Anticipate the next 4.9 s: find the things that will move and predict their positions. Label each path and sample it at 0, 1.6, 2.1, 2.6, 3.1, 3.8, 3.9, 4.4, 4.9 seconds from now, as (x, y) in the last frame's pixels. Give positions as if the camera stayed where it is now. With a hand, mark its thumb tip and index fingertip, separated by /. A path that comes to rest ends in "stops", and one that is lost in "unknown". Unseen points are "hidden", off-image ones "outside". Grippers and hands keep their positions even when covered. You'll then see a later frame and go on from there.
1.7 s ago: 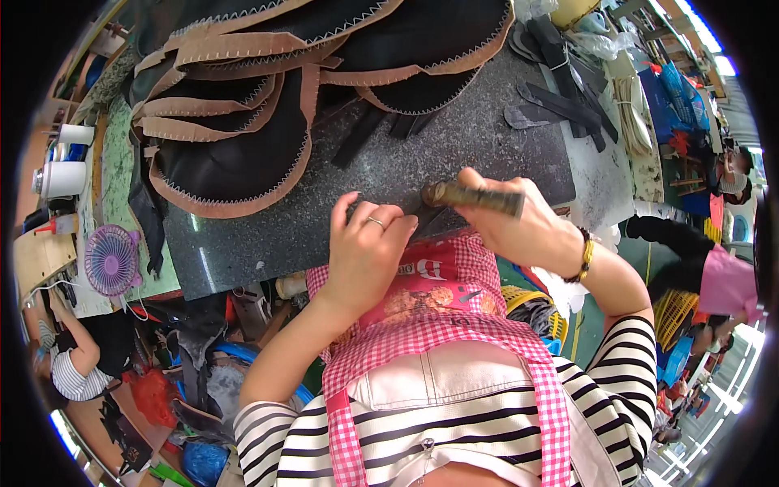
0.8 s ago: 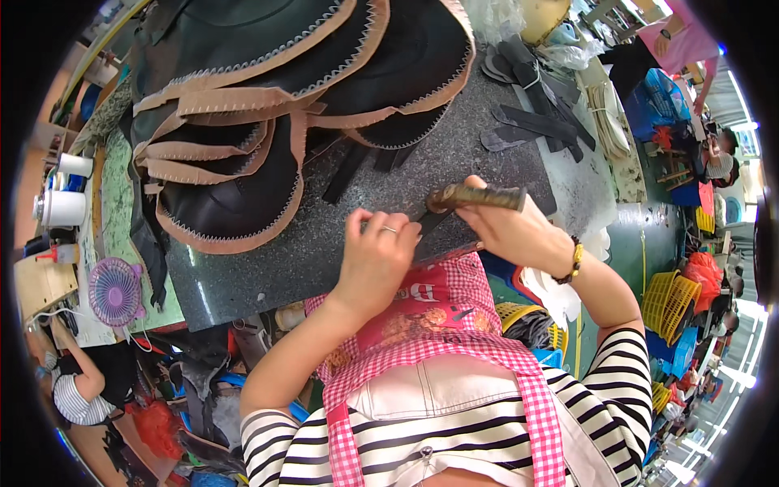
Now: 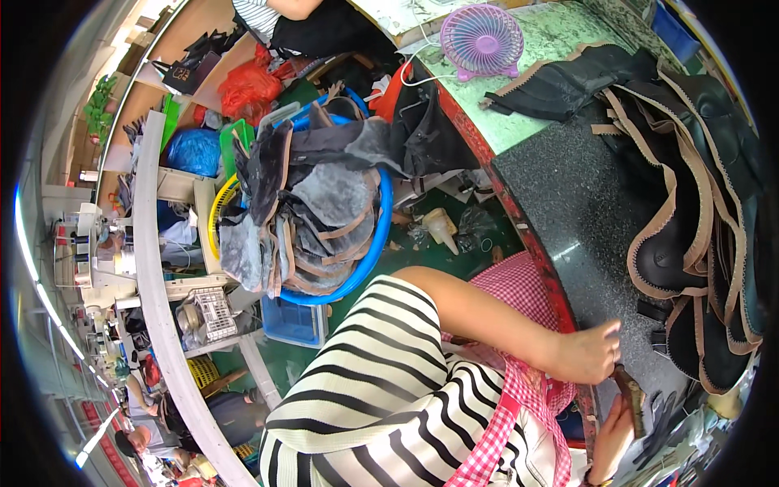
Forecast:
hammer with wooden handle: (631, 396) (616, 395) (637, 395) (605, 462) (609, 452) (606, 430) (604, 433) (608, 439) (628, 430)
black leather strip: hidden (616, 366) (611, 370) (660, 354) stops
black leather strip: (658, 426) (658, 426) (658, 426) (658, 426) (668, 423) (603, 382) (599, 381) (596, 380) (597, 388)
left hand: (593, 378)/(599, 364) (584, 364)/(594, 362) (590, 376)/(601, 369) (641, 395)/(652, 394) (665, 414)/(670, 408) (606, 385)/(615, 375) (612, 387)/(621, 382) (602, 386)/(614, 389) (595, 383)/(613, 384)
right hand: (621, 399)/(627, 391) (606, 388)/(613, 377) (622, 395)/(629, 386) (625, 453)/(620, 453) (628, 445)/(634, 441) (597, 424)/(607, 422) (597, 425)/(606, 424) (599, 432)/(604, 430) (615, 427)/(622, 419)

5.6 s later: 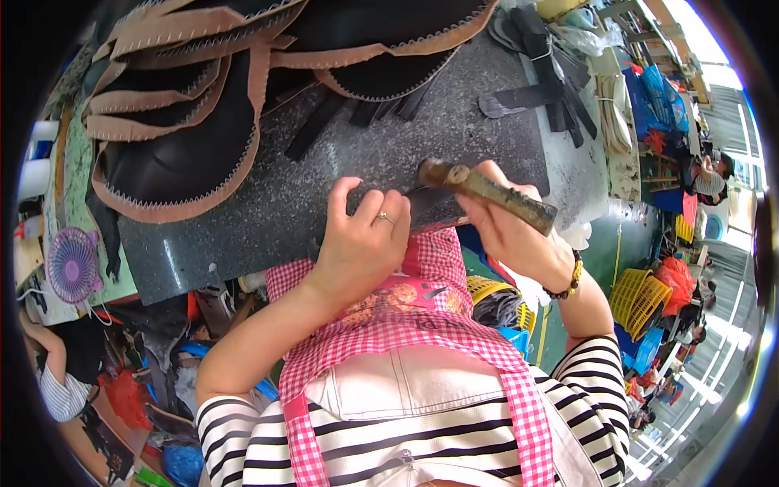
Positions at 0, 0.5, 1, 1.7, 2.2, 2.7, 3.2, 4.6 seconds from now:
hammer with wooden handle: (489, 194) (472, 176) (443, 213) (481, 190) (457, 201) (446, 205) (478, 207) (460, 195)
black leather strip: (408, 207) (395, 213) (382, 221) (412, 201) (404, 210) (402, 220) (399, 219) (397, 214)
left hand: (390, 222)/(399, 203) (375, 233)/(383, 216) (362, 239)/(365, 225) (391, 227)/(396, 210) (369, 243)/(376, 223) (367, 228)/(366, 223) (387, 214)/(391, 201) (377, 221)/(383, 206)
right hand: (459, 212)/(450, 197) (452, 209)/(442, 187) (426, 224)/(418, 204) (453, 209)/(457, 194) (439, 225)/(426, 204) (431, 223)/(425, 209) (458, 225)/(442, 208) (438, 213)/(434, 199)

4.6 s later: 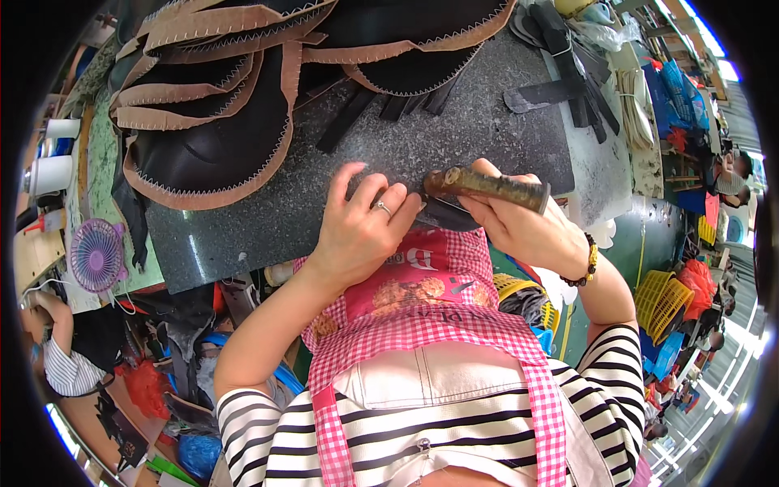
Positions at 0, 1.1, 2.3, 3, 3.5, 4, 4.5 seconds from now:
hammer with wooden handle: (488, 187) (479, 178) (478, 191) (478, 195) (473, 201) (472, 194) (468, 206)
right hand: (467, 206)/(463, 192) (461, 201)/(462, 187) (457, 211)/(449, 195) (462, 210)/(466, 194) (458, 210)/(460, 193) (457, 210)/(455, 191) (467, 206)/(447, 185)

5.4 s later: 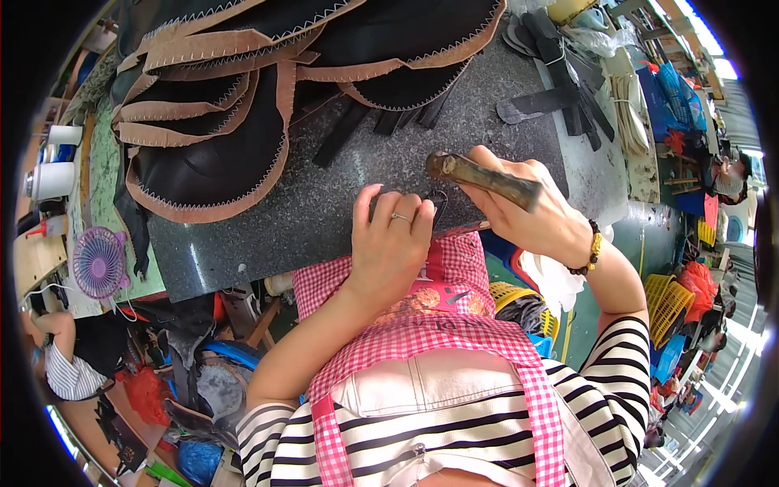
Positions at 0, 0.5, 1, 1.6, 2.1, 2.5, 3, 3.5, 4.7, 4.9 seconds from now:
hammer with wooden handle: (484, 178) (480, 183) (476, 211) (491, 173) (496, 168) (476, 198) (458, 227) (505, 166) (462, 200) (460, 200)
black leather strip: (432, 209) (429, 217) (426, 228) (443, 184) (440, 185) (431, 193) (418, 202) (447, 186) (445, 188) (442, 190)
left hand: (424, 219)/(429, 203) (423, 230)/(421, 211) (424, 219)/(424, 210) (433, 191)/(438, 175) (423, 204)/(430, 188) unknown
right hand: (467, 196)/(468, 182) (470, 200)/(456, 185) (472, 212)/(463, 195) (484, 182)/(479, 170) (482, 186)/(467, 165) (469, 205)/(458, 183) (455, 227)/(440, 201) (483, 187)/(475, 171) (448, 221)/(436, 201) (448, 219)/(444, 198)

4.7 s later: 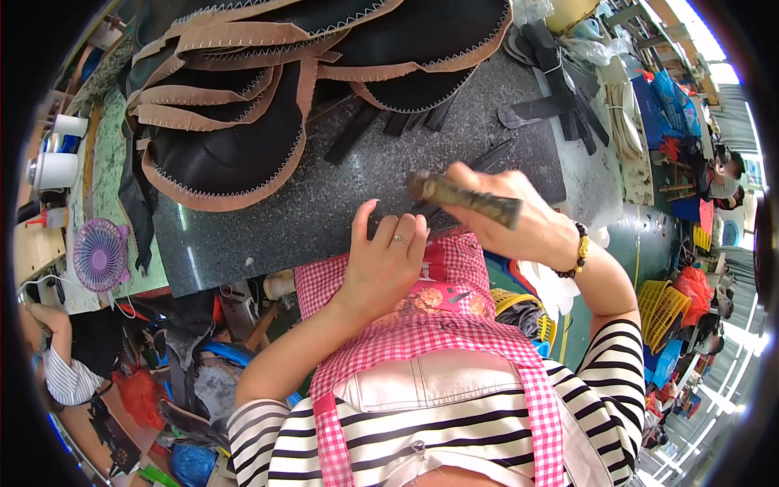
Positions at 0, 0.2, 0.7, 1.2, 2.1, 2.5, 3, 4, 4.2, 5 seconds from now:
hammer with wooden handle: (465, 198) (463, 199) (592, 191) (585, 191) (509, 205) (523, 196) (512, 165) (466, 216) (474, 190) (498, 159)
black leather strip: (448, 189) (445, 190) (453, 88) (441, 98) stops
black leather strip: (538, 108) (538, 108) (538, 108) (545, 97) (431, 205) (437, 207) (441, 195) (411, 214) (409, 214) (435, 198)
left hand: (413, 241)/(418, 220) (418, 241)/(420, 220) (455, 137)/(454, 122) (534, 104)/(530, 82) (425, 194)/(424, 178) (443, 196)/(447, 176) (426, 206)/(437, 185) (396, 229)/(402, 208) (390, 233)/(397, 217) (417, 216)/(426, 197)
right hand: (452, 219)/(440, 200) (452, 217)/(448, 197) (596, 159)/(593, 162) (592, 166)/(581, 173) (498, 218)/(495, 205) (503, 212)/(497, 197) (496, 188)/(487, 174) (457, 215)/(453, 200) (452, 214)/(443, 199) (482, 186)/(477, 170)

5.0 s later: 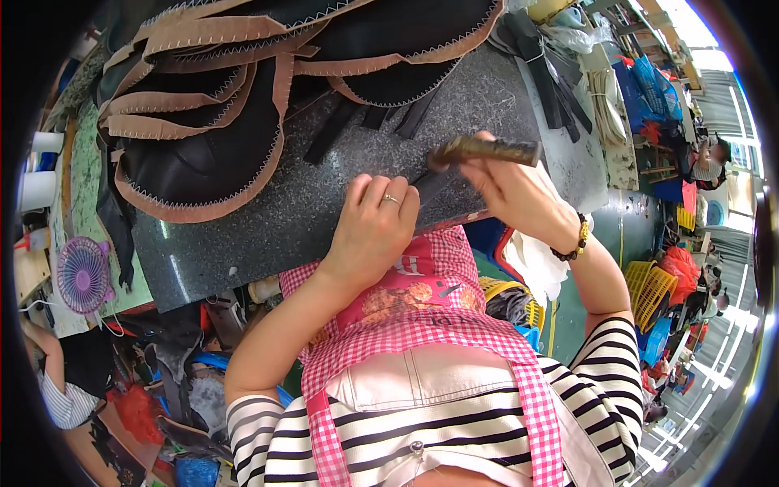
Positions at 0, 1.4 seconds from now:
hammer with wooden handle: (484, 151) (438, 201)
black leather strip: (421, 192) (394, 208)
left hand: (403, 211)/(412, 192) (369, 240)/(370, 232)
right hand: (469, 178)/(464, 163) (430, 228)/(408, 204)

